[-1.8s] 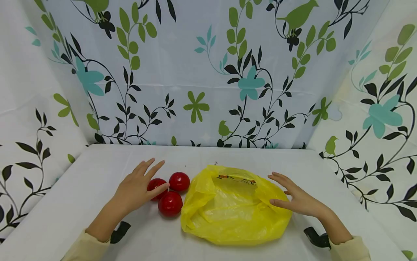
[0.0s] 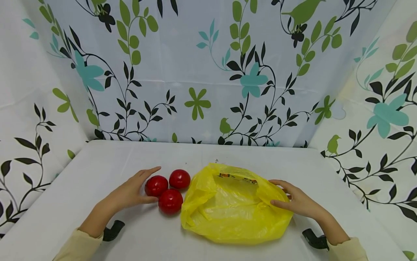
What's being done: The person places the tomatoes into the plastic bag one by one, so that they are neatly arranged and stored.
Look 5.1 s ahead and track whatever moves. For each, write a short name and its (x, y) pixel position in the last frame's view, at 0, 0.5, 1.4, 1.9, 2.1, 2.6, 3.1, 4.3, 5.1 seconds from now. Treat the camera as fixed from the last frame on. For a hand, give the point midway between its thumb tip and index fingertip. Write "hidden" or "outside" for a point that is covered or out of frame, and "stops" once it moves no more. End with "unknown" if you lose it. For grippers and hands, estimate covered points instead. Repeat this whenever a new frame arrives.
red tomato: (156, 187) (156, 187) (156, 187) (156, 188) (156, 187) (155, 186) (153, 183) (148, 178) (152, 176)
left hand: (157, 184) (158, 188) (157, 187) (158, 187) (158, 187) (156, 186) (154, 184) (149, 179) (154, 177)

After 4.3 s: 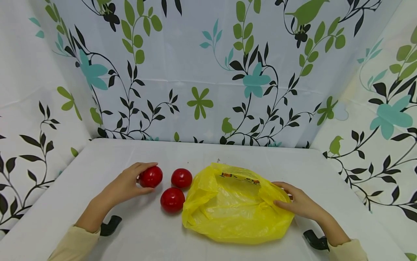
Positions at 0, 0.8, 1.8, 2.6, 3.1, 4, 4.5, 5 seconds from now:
red tomato: (150, 176) (154, 175) (163, 174) (173, 177) (179, 177) (198, 187) (208, 199) (212, 206)
left hand: (152, 177) (157, 176) (165, 174) (174, 179) (180, 179) (199, 188) (209, 201) (213, 209)

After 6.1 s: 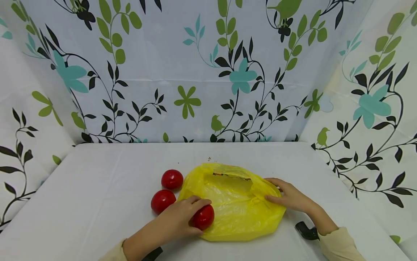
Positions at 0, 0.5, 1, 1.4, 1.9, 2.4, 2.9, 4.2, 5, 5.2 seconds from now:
left hand: (203, 218) (203, 217) (204, 215) (204, 215) (203, 212) (200, 203) (192, 194) (173, 194) (169, 207) (169, 206)

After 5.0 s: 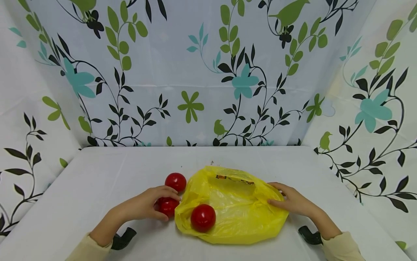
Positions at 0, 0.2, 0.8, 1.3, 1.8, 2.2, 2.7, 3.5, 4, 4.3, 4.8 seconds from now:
red tomato: (167, 205) (167, 205) (168, 205) (168, 203) (169, 199) (171, 198) (175, 190) (190, 188) (207, 192) (217, 196) (226, 204)
left hand: (173, 209) (173, 208) (173, 208) (172, 207) (174, 201) (176, 200) (180, 193) (195, 191) (211, 196) (221, 199) (230, 207)

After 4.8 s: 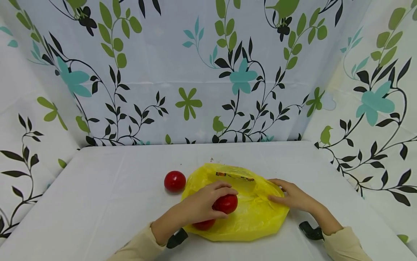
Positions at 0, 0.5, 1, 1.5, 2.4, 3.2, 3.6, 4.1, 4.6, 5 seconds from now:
red tomato: (225, 202) (230, 209) (230, 215) stops
left hand: (229, 205) (235, 213) (235, 220) (235, 219) (236, 217) (223, 208) (207, 199) (187, 185) (181, 179) (179, 180)

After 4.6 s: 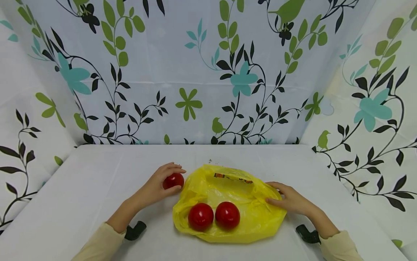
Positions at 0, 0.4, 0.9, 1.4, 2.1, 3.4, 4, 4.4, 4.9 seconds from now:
red tomato: (173, 183) (173, 183) (173, 181) (174, 181) (173, 182) (174, 177) (180, 177) (184, 178) (196, 182)
left hand: (180, 180) (178, 180) (176, 181) (177, 182) (176, 181) (177, 176) (183, 178) (187, 178) (198, 183)

